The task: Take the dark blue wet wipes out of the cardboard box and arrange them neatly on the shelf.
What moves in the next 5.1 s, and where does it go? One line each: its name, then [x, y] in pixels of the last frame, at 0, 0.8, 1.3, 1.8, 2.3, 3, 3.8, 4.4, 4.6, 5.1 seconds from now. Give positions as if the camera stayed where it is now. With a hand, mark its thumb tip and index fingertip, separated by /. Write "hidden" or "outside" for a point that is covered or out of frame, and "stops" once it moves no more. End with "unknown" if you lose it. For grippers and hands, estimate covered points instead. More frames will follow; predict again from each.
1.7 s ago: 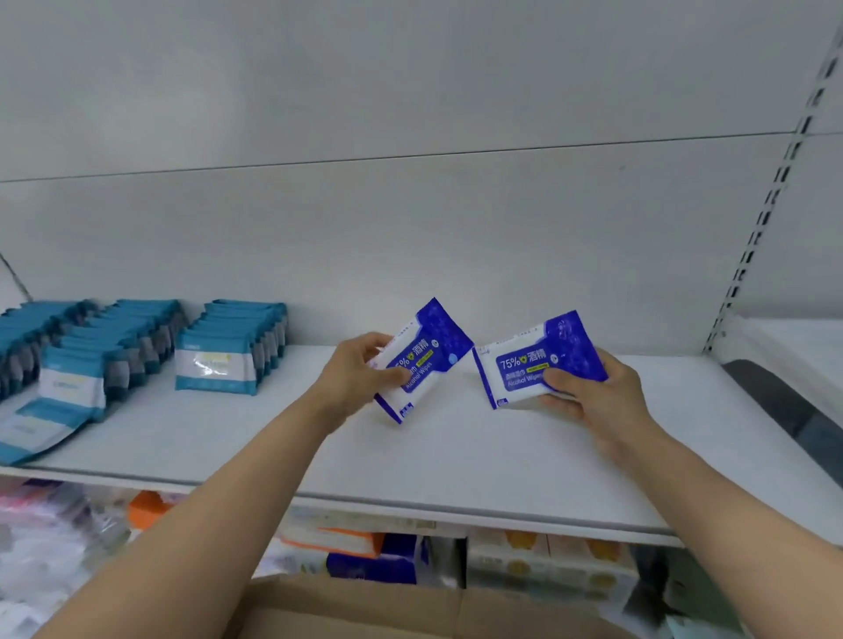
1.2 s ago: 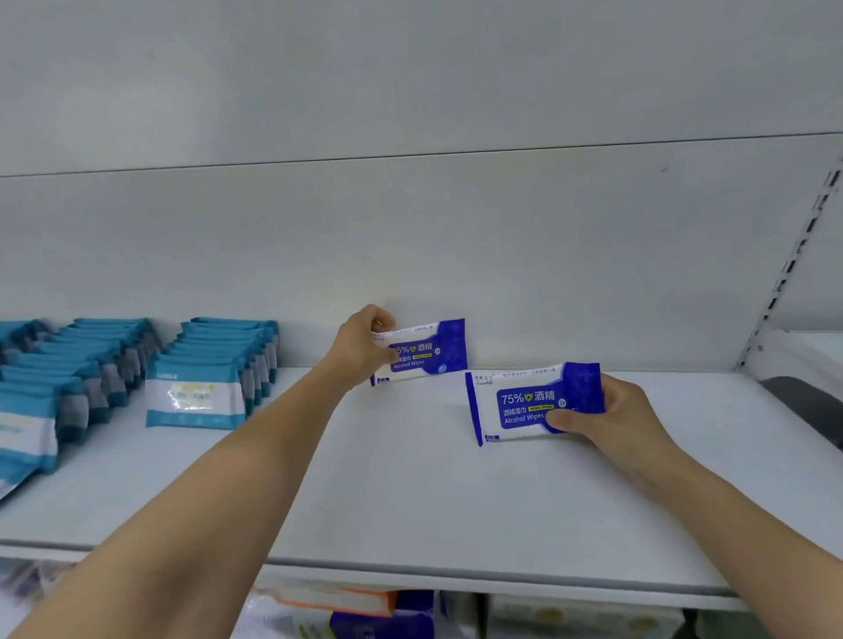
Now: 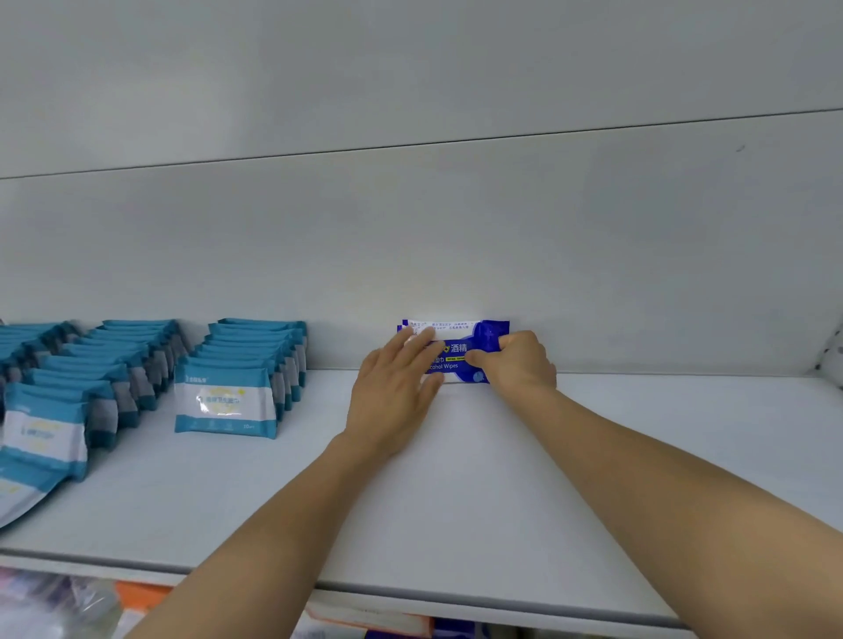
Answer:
dark blue wet wipes pack: [456, 350] [438, 390] [438, 390] [438, 390] [438, 390] [438, 390] [438, 390] [435, 382] [435, 375] [437, 338]
dark blue wet wipes pack: hidden outside outside outside outside hidden [467, 423] [439, 443] [439, 445] [441, 374]
dark blue wet wipes pack: hidden outside outside outside outside outside [359, 484] [365, 481] [365, 476] [387, 418]
left hand: [436, 367]/[434, 337] [486, 483]/[478, 435] outside outside outside outside [375, 453]/[365, 428] [362, 466]/[360, 436] [360, 459]/[352, 425] [376, 411]/[379, 385]
right hand: [470, 355]/[483, 361] [543, 503]/[539, 452] outside outside outside outside [463, 390]/[475, 383] [432, 424]/[466, 397] [437, 426]/[461, 393] [450, 356]/[460, 330]

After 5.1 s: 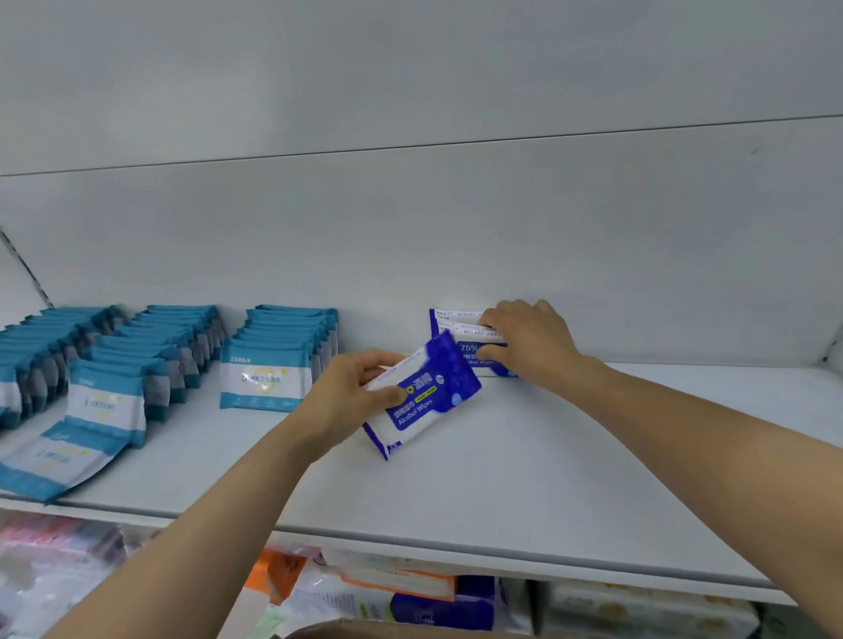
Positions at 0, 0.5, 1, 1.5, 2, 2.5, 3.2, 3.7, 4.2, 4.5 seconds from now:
dark blue wet wipes pack: [477, 352] [487, 326] hidden hidden hidden hidden hidden hidden hidden hidden
dark blue wet wipes pack: [421, 394] [468, 360] [474, 354] [480, 351] [482, 366] [481, 348] [472, 348] stops
left hand: [411, 388]/[413, 364] [454, 352]/[464, 332] [489, 367]/[438, 319] [474, 357]/[431, 305] [477, 382]/[436, 322] [464, 367]/[445, 312] [483, 391]/[450, 333] outside/[570, 611] outside outside
right hand: [475, 341]/[484, 318] [501, 328]/[505, 313] [495, 348]/[512, 325] [509, 358]/[527, 332] [524, 388]/[543, 343] [519, 385]/[514, 344] [542, 418]/[539, 372] outside outside outside

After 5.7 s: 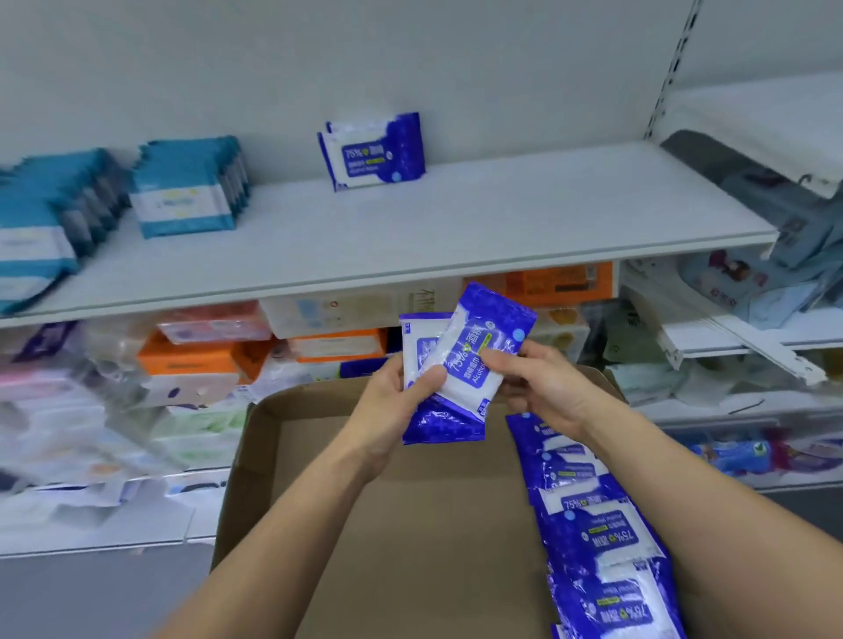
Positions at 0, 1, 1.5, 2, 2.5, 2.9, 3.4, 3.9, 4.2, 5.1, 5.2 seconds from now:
dark blue wet wipes pack: [477, 349] [411, 168] [380, 158] [381, 141] hidden hidden hidden hidden hidden hidden hidden
dark blue wet wipes pack: [435, 389] [332, 218] [326, 211] [351, 183] [389, 185] [379, 174] [373, 169] [376, 166] [366, 198] stops
left hand: [443, 370]/[444, 357] [321, 207]/[324, 198] [317, 206]/[316, 193] [348, 187]/[328, 175] [370, 198]/[349, 178] [360, 205]/[342, 178] [361, 201]/[353, 167] [366, 199]/[353, 162] [394, 222]/[374, 178] [525, 440]/[519, 430] [530, 428]/[518, 422]
right hand: [475, 360]/[477, 357] [428, 183]/[432, 180] [400, 175]/[405, 161] [376, 188]/[381, 175] [399, 175]/[419, 159] [392, 165]/[402, 147] [391, 162]/[414, 149] [410, 178]/[426, 150] [429, 204]/[435, 164] [584, 454]/[580, 441] [582, 450]/[581, 438]

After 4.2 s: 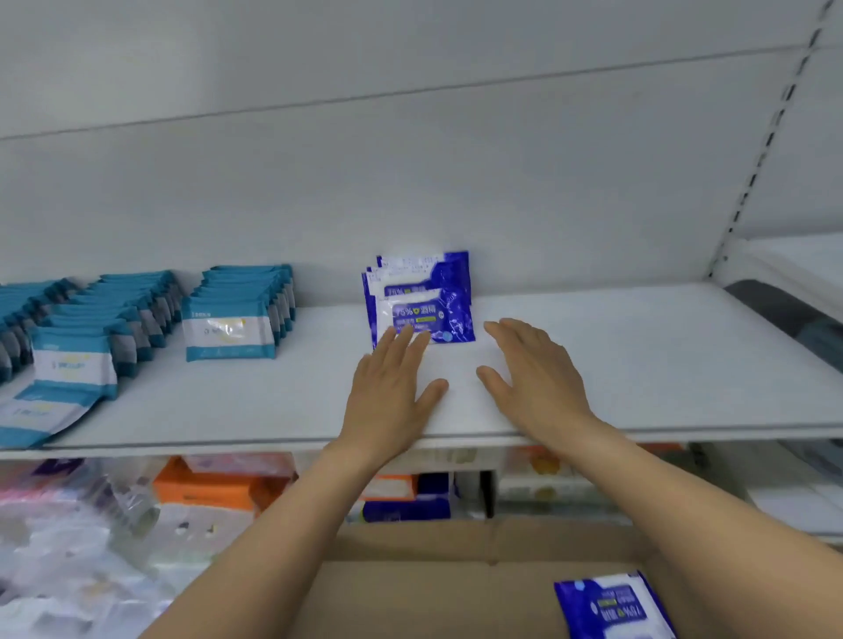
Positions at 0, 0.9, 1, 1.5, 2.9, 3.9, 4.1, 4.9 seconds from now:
dark blue wet wipes pack: hidden outside outside outside [488, 499] [426, 344] [421, 348] [431, 288]
dark blue wet wipes pack: [613, 607] [613, 607] [618, 613] [596, 603] [373, 481] [346, 387] [346, 385] [416, 324]
left hand: [441, 376]/[423, 326] [585, 638]/[577, 625] [589, 618]/[575, 609] [570, 603]/[569, 597] [404, 475]/[396, 466] [326, 384]/[326, 372] [326, 385]/[324, 370] [413, 311]/[425, 308]
right hand: [480, 361]/[487, 317] outside outside outside [507, 492]/[511, 482] [427, 348]/[452, 325] [422, 348]/[439, 324] [453, 296]/[451, 272]

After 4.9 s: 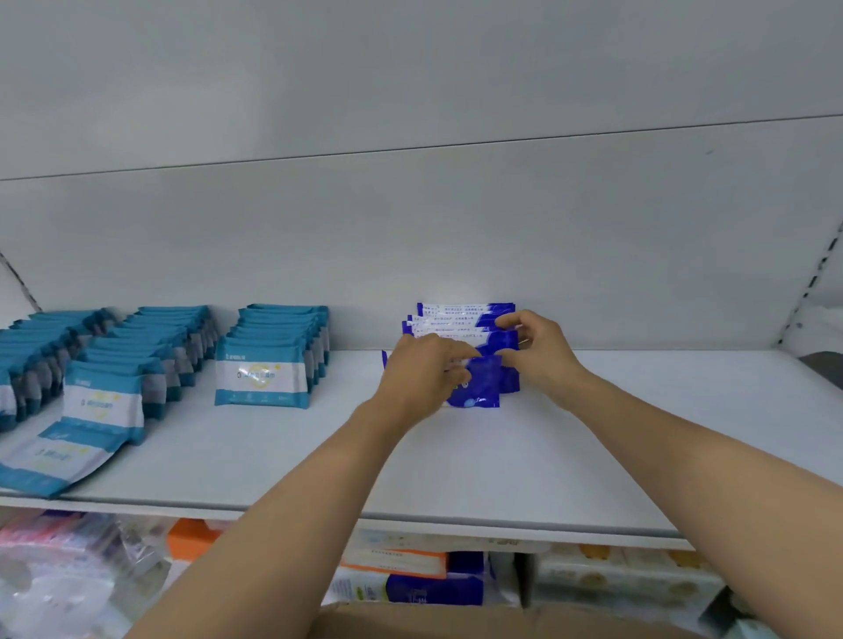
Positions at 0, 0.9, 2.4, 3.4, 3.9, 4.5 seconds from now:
dark blue wet wipes pack: hidden hidden outside outside outside [458, 580]
left hand: [459, 366]/[471, 363] [465, 380]/[413, 307] outside outside outside [469, 576]/[453, 547]
right hand: [500, 350]/[498, 324] [487, 382]/[513, 314] outside outside outside [587, 598]/[585, 572]

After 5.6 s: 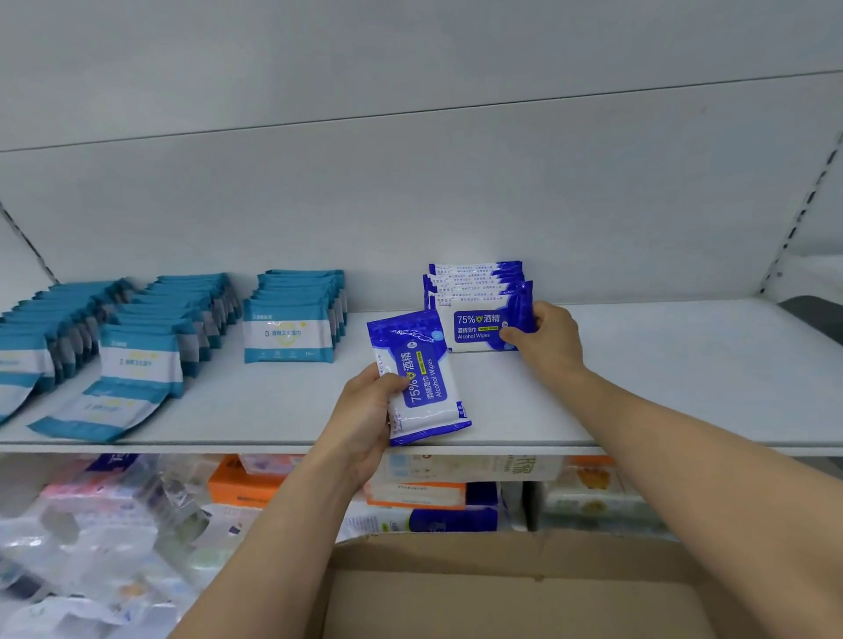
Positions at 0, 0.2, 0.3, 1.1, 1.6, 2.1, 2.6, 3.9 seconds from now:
dark blue wet wipes pack: [418, 375] [415, 375] [414, 375] [484, 333] stops
left hand: [413, 375]/[412, 369] [409, 372]/[407, 367] [406, 372]/[404, 368] [478, 391]/[466, 356] [476, 378]/[461, 348] [539, 430]/[513, 389] outside [591, 625]/[586, 614]
right hand: [500, 330]/[516, 320] [499, 332]/[519, 324] [503, 337]/[530, 323] [499, 337]/[509, 321] [503, 336]/[535, 314] [594, 420]/[592, 382] outside [756, 621]/[755, 623]

